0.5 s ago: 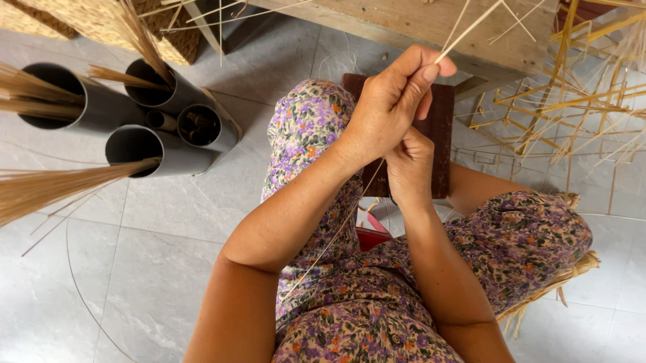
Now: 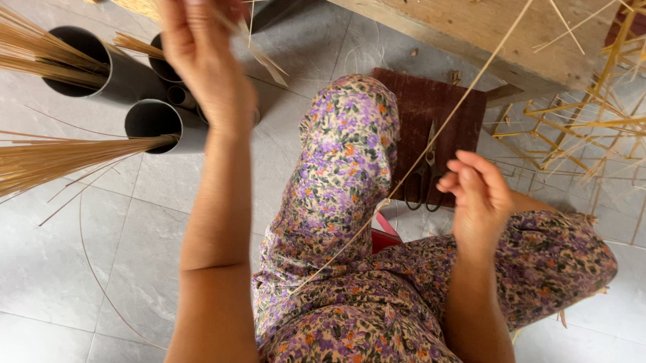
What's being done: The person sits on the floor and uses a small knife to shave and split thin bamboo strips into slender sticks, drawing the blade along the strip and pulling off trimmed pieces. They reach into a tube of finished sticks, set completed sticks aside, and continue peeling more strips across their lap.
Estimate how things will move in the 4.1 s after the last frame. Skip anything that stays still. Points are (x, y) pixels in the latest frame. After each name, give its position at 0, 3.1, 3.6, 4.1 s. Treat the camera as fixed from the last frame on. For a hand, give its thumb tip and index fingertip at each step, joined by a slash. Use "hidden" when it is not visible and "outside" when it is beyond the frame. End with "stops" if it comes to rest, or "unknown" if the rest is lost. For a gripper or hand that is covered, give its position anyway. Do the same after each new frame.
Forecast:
long thin bamboo strip: (429, 146) (489, 159) (488, 161) (460, 159)
right hand: (466, 170)/(464, 154) (439, 187)/(433, 180) (434, 188)/(428, 181) (433, 186)/(427, 178)

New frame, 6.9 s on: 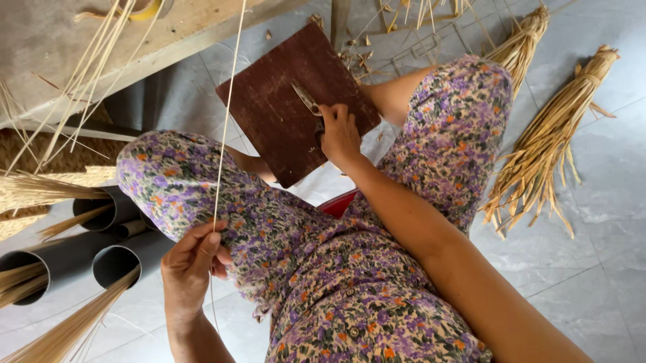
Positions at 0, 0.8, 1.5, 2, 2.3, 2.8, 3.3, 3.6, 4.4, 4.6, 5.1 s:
long thin bamboo strip: (227, 116) (258, 72) (292, 73) (276, 68) (325, 76) (396, 122) (431, 86) (412, 90) (397, 79) (438, 99) (439, 116)
metal scissors with dark handles: (315, 111) outside outside stops
black-handled knife: outside outside outside outside (384, 76) (427, 125) (400, 174) (392, 170) (407, 163) (396, 175) (392, 184)
left hand: (216, 235)/(221, 223) (240, 251)/(246, 240) (250, 251)/(256, 239) (245, 231)/(250, 217) (247, 222)/(255, 207) (275, 214)/(281, 191) (370, 168)/(378, 158) (361, 166)/(370, 158) (341, 164)/(355, 158) (353, 187)/(365, 181) (356, 192)/(367, 186)
right hand: (323, 132)/(318, 102) outside outside (286, 14)/outside (388, 90)/(376, 71) (415, 138)/(413, 91) (391, 191)/(405, 116) (383, 187)/(390, 126) (398, 176)/(391, 127) (389, 185)/(381, 137) (387, 190)/(374, 158)

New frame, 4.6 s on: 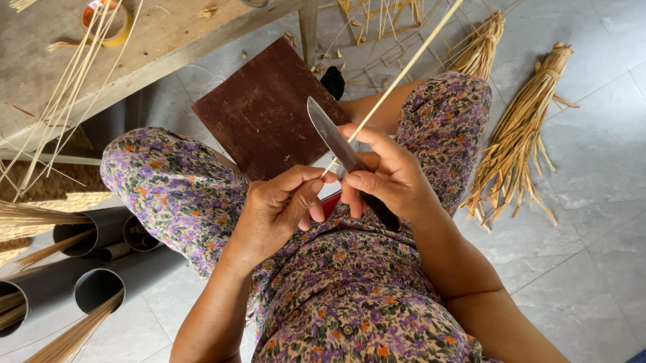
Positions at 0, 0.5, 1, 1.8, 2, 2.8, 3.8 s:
long thin bamboo strip: (389, 92) (391, 107) (400, 115) (391, 120) (376, 136) (329, 91) (332, 132)
black-handled knife: (351, 162) (348, 172) (387, 145) (376, 152) (397, 136) (404, 138) (457, 102)
left hand: (319, 181)/(331, 176) (321, 186)/(332, 180) (301, 204)/(312, 205) (289, 211)/(300, 213) (278, 217)/(290, 218) (266, 190)/(280, 192) (260, 202)/(272, 203)
right hand: (354, 178)/(343, 133) (352, 182)/(337, 154) (387, 152)/(374, 126) (379, 160)/(362, 139) (397, 144)/(381, 121) (404, 142)/(391, 105) (449, 88)/(444, 57)

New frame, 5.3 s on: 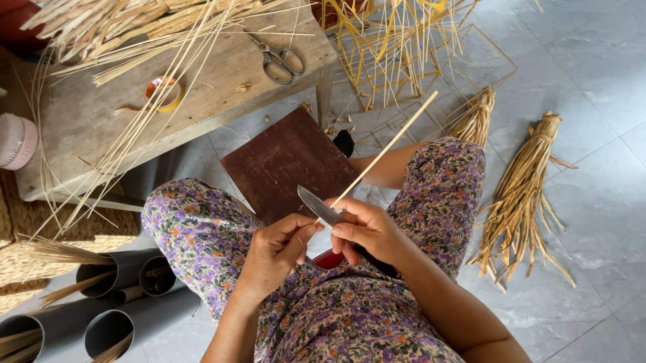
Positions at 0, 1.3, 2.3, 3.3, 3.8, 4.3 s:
long thin bamboo strip: (373, 163) (380, 159) (400, 163) (378, 177) (370, 175) (391, 166)
black-handled knife: (343, 228) (354, 217) (387, 203) (353, 228) (351, 225) (390, 205)
left hand: (313, 229)/(320, 230) (300, 249)/(309, 245) (316, 246)/(326, 244) (316, 240)/(322, 237) (312, 245)/(318, 242) (310, 248)/(317, 245)
right hand: (337, 226)/(321, 205) (355, 217)/(342, 197) (376, 203)/(364, 186) (358, 227)/(345, 200) (349, 227)/(337, 210) (382, 199)/(370, 174)

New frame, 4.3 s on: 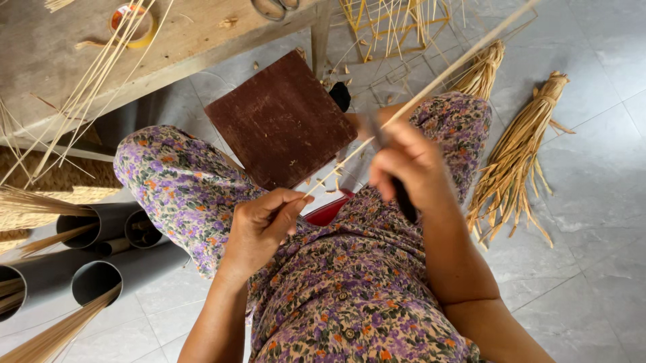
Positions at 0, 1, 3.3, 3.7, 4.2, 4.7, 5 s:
long thin bamboo strip: (394, 118) (421, 98) (349, 158) (348, 156) (371, 130) (368, 128) (361, 132)
black-handled knife: (390, 161) (409, 138) (376, 161) (369, 162) (359, 166) (424, 143) (336, 187)
right hand: (381, 154)/(370, 126) (397, 133)/(386, 109) (368, 156)/(358, 141) (362, 157)/(351, 142) (355, 168)/(346, 152) (419, 140)/(410, 112) (332, 187)/(319, 166)

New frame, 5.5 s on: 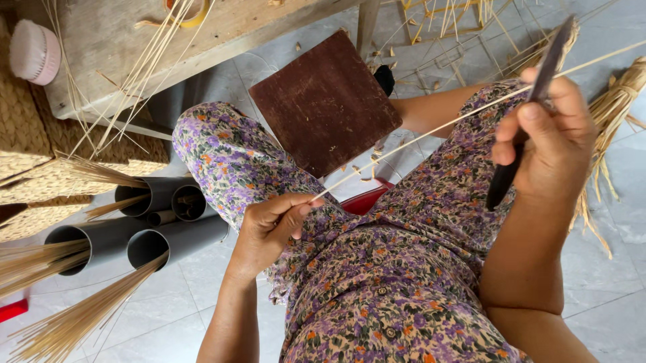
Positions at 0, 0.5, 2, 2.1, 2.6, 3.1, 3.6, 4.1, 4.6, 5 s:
long thin bamboo strip: (434, 131) (440, 120) (417, 145) (417, 145) (419, 143) (425, 143) (416, 126) (423, 147) (420, 127) (425, 133)
black-handled knife: (531, 111) (433, 152) (442, 148) (442, 149) (453, 143) (494, 129) (396, 171) (452, 157) (409, 164) (479, 126)
left hand: (310, 206)/(320, 196) (348, 184)/(358, 178) (374, 282)/(382, 254) (364, 274)/(369, 240) (319, 226)/(308, 182) (313, 223)/(328, 220) (359, 196)/(374, 201) (368, 193)/(382, 192) (349, 191)/(362, 189) (339, 197)/(352, 196)
right hand: (513, 109)/(512, 85) (423, 153)/(416, 126) (436, 147)/(426, 129) (436, 147)/(425, 131) (446, 141)/(437, 119) (490, 122)/(484, 102) (397, 173)/(383, 149) (455, 150)/(448, 117) (411, 161)/(402, 137) (473, 117)/(466, 94)

